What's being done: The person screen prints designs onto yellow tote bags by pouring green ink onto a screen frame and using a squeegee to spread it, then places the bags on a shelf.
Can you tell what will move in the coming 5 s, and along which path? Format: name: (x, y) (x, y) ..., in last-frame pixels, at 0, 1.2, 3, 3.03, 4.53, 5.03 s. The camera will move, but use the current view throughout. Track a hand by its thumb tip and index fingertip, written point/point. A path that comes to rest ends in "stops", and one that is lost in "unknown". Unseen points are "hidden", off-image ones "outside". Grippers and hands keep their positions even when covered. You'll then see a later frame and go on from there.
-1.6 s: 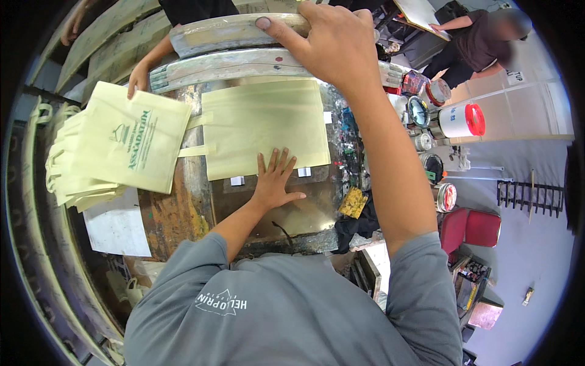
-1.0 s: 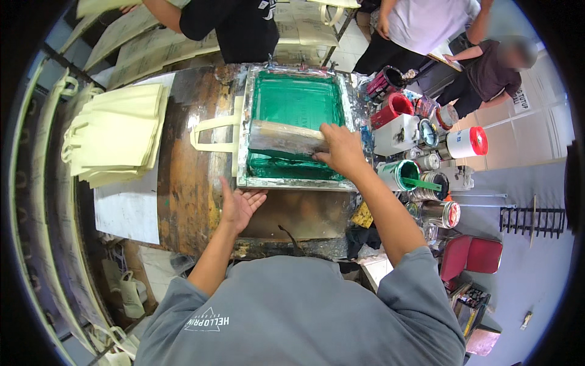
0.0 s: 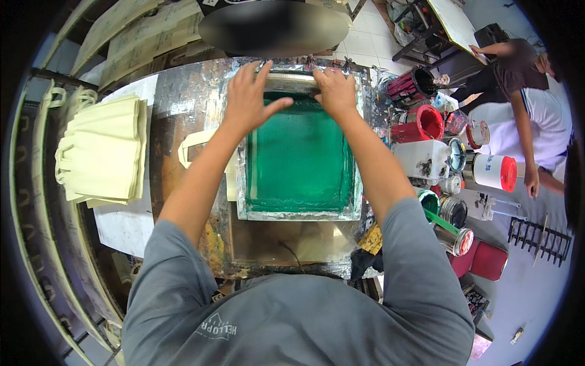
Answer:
wooden squeegee: (297, 82) (295, 197) (310, 90) (310, 92) (311, 73) (323, 74)
screen frame with green ink: (299, 148) (303, 153) (289, 126) (287, 128) (300, 129) (325, 137)
yellow tote bag: (102, 149) (102, 149) (102, 149) (84, 165) (163, 150) (284, 154)
left hand: (288, 101)/(266, 69) (254, 212)/(237, 188) (122, 149)/(118, 149) (131, 154)/(125, 155) (227, 162)/(225, 163) (355, 171)/(354, 168)
right hand: (319, 96)/(318, 76) (319, 204)/(308, 193) (356, 99)/(386, 91) (355, 99)/(386, 91) (327, 82)/(371, 80) (319, 77)/(367, 68)

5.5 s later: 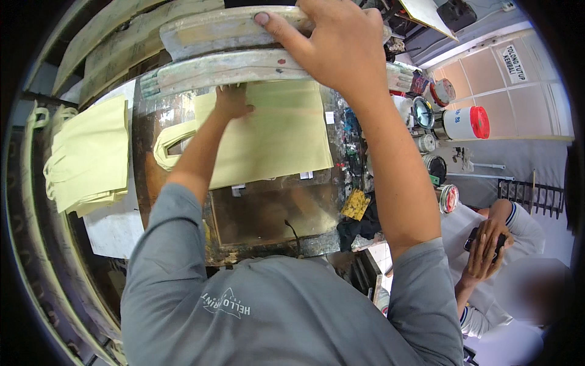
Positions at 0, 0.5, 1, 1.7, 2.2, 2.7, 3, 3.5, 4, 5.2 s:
wooden squeegee: (270, 26) (261, 17) (262, 15) (264, 25) (269, 27) (269, 78) (267, 124) (270, 141) (259, 68) (271, 157)
screen frame with green ink: (274, 69) (262, 59) (277, 60) (270, 62) (275, 62) (274, 106) (266, 121) stops
yellow tote bag: hidden hidden (253, 145) (253, 145) (266, 132) (203, 143) stops
yellow tote bag: (265, 133) (267, 130) (265, 103) (95, 167) (101, 163) stops
left hand: (253, 110)/(247, 82) (252, 114)/(253, 83) (254, 108)/(252, 85) (57, 177)/(49, 172) (308, 188)/(301, 147) (143, 168)/(205, 126) (176, 186)/(225, 175) (196, 193)/(232, 186) (218, 189)/(234, 213) (265, 178)/(244, 153)
right hand: (265, 19)/(313, 28) (260, 14)/(305, 13) (265, 18)/(308, 16) (257, 24)/(297, 20) (260, 18)/(311, 27) (274, 93)/(305, 69) (296, 141)/(298, 112) (293, 149)/(287, 134) (281, 77)/(278, 58) (292, 164)/(287, 150)

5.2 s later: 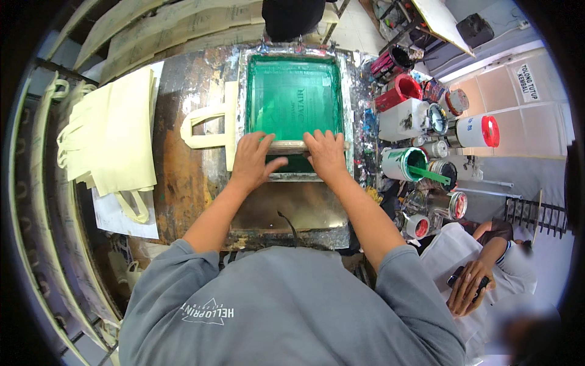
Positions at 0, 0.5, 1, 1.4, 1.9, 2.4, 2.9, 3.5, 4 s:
wooden squeegee: (292, 146) (295, 159) (305, 15) (307, 19) (311, 42) (309, 23) (311, 26) (300, 147) (292, 66)
screen frame with green ink: (294, 112) (295, 114) (304, 46) (306, 51) (307, 70) (309, 52) (309, 57) (296, 112) (297, 111)
yellow tote bag: (229, 126) (229, 126) (287, 123) (286, 122) (260, 110) (163, 136) (163, 136) hidden hidden
yellow tote bag: hidden hidden hidden hidden (284, 159) (284, 159) (291, 120) (229, 119) (229, 119)
left hand: (285, 166)/(268, 138) (253, 182)/(234, 158) (233, 172)/(237, 158) (227, 164)/(232, 158) (177, 126)/(174, 117) (283, 166)/(269, 127) (311, 174)/(294, 127) (219, 167)/(245, 169) (260, 125)/(246, 123)
right hand: (311, 156)/(308, 142) (297, 169)/(314, 154) (311, 21)/(347, 27) (307, 18)/(345, 20) (307, 42)/(341, 41) (307, 23)/(342, 22) (303, 30)/(340, 26) (313, 156)/(313, 140) (308, 80)/(306, 61)

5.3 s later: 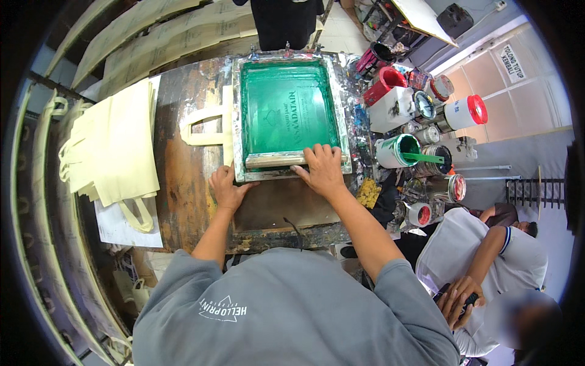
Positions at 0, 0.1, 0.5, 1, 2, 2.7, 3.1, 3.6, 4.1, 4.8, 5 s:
wooden squeegee: (291, 159) (290, 156) (295, 39) (296, 17) (280, 23) (292, 26) (289, 123) (286, 110) (278, 67) (288, 138) (288, 146)
screen frame with green ink: (290, 116) (288, 114) (292, 64) (298, 41) (282, 41) (292, 51) (287, 109) stops
yellow tote bag: (227, 125) (227, 125) (227, 125) (282, 119) (164, 93) (164, 93) (164, 93) hidden hidden hidden hidden
yellow tote bag: hidden hidden hidden hidden (281, 123) (226, 126) stops
left hand: (255, 183)/(235, 159) (252, 178)/(231, 154) (244, 150)/(220, 133) (266, 162)/(239, 142) (324, 189)/(313, 152) (317, 174)/(293, 134) (205, 164)/(246, 159) (220, 172)/(249, 174) (269, 89)/(252, 77) (286, 146)/(266, 141) (285, 157)/(267, 144)
right hand: (297, 169)/(309, 155) (296, 163)/(312, 149) (294, 40)/(328, 42) (289, 10)/(324, 19) (292, 2)/(332, 19) (293, 28)/(326, 32) (312, 133)/(314, 112) (303, 116)/(301, 102) (296, 75)/(294, 59) (307, 148)/(305, 133) (308, 155)/(306, 139)

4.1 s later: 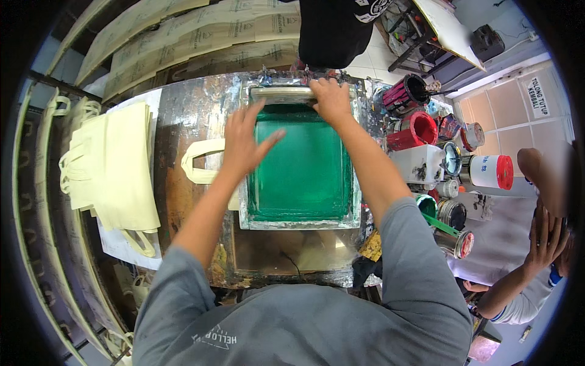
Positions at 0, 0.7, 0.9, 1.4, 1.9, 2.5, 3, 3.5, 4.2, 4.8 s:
wooden squeegee: (294, 94) (298, 184) (297, 193) (303, 207) (320, 83) (328, 85) (330, 91) (318, 73) (304, 200) (298, 111)
screen frame with green ink: (299, 158) (299, 158) (299, 158) (304, 163) (316, 112) (323, 105) (321, 109) (316, 96) (302, 156) (301, 157)
yellow tote bag: (229, 163) (229, 163) (229, 163) (229, 163) (229, 163) (293, 174) (188, 165) (138, 182) hidden hidden
yellow tote bag: hidden hidden hidden hidden hidden hidden (309, 197) (292, 167) (232, 161) (232, 161)
left hand: (281, 133)/(262, 113) (295, 193)/(274, 187) (293, 205)/(274, 191) (255, 225)/(236, 202) (240, 192)/(216, 183) (236, 188)/(231, 188) (101, 160)/(103, 156) (324, 240)/(313, 202) (219, 214)/(250, 208) (227, 213)/(255, 221)
right hand: (314, 106)/(313, 87) (318, 195)/(317, 180) (317, 202)/(317, 187) (307, 219)/(320, 204) (313, 89)/(361, 90) (320, 83)/(365, 88) (313, 95)/(360, 93) (314, 76)/(363, 74) (322, 211)/(325, 191) (314, 121)/(312, 103)

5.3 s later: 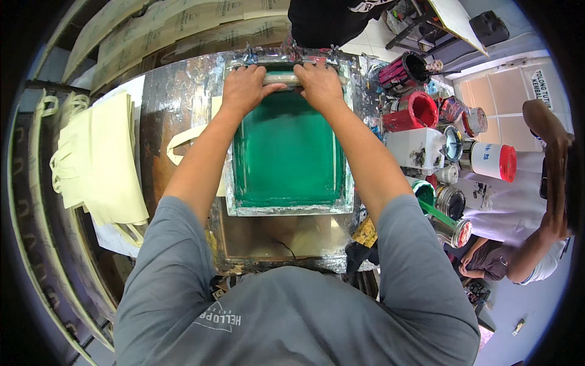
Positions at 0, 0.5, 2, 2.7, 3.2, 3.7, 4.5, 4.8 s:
wooden squeegee: (284, 80) (288, 176) (283, 43) (285, 56) (295, 57) (285, 65) (295, 35) (311, 35)
screen frame with green ink: (289, 139) (289, 139) (278, 86) (276, 95) (281, 93) (286, 109) (294, 77) (305, 77)
yellow tote bag: (216, 142) (216, 142) (281, 140) (104, 114) (106, 91) hidden hidden hidden
yellow tote bag: (108, 163) (108, 163) (108, 163) (108, 163) (112, 146) (114, 148) (177, 145) (270, 125)
left hand: (283, 88)/(258, 79) (287, 185)/(263, 175) (226, 166)/(217, 162) (51, 165)/(51, 174) (146, 147)/(134, 147) (135, 143)/(127, 143) (193, 176)/(194, 153) (273, 174)/(287, 158)
right hand: (304, 90)/(300, 74) (310, 177)/(304, 166) (282, 40)/(342, 45) (306, 56)/(356, 55) (318, 57)/(362, 57) (304, 67)/(357, 75) (293, 31)/(346, 36) (294, 30)/(347, 30)

